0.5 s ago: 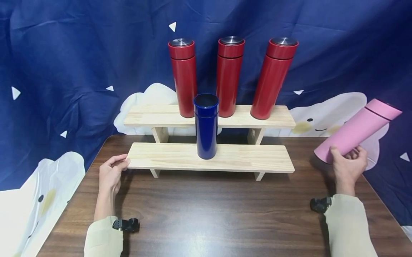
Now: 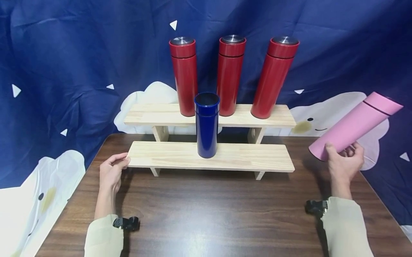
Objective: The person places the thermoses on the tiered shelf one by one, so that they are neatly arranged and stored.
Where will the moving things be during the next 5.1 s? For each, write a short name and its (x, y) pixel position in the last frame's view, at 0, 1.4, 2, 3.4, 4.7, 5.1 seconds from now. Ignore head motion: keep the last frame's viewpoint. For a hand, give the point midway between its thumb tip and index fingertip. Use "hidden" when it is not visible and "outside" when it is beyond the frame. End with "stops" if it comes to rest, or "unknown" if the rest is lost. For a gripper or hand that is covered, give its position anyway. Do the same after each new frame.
pink thermos: (356, 126) (345, 122) (322, 119) (273, 120) (251, 126) (250, 126)
right hand: (342, 141) (326, 139) (305, 137) (267, 136) (252, 140) (251, 140)

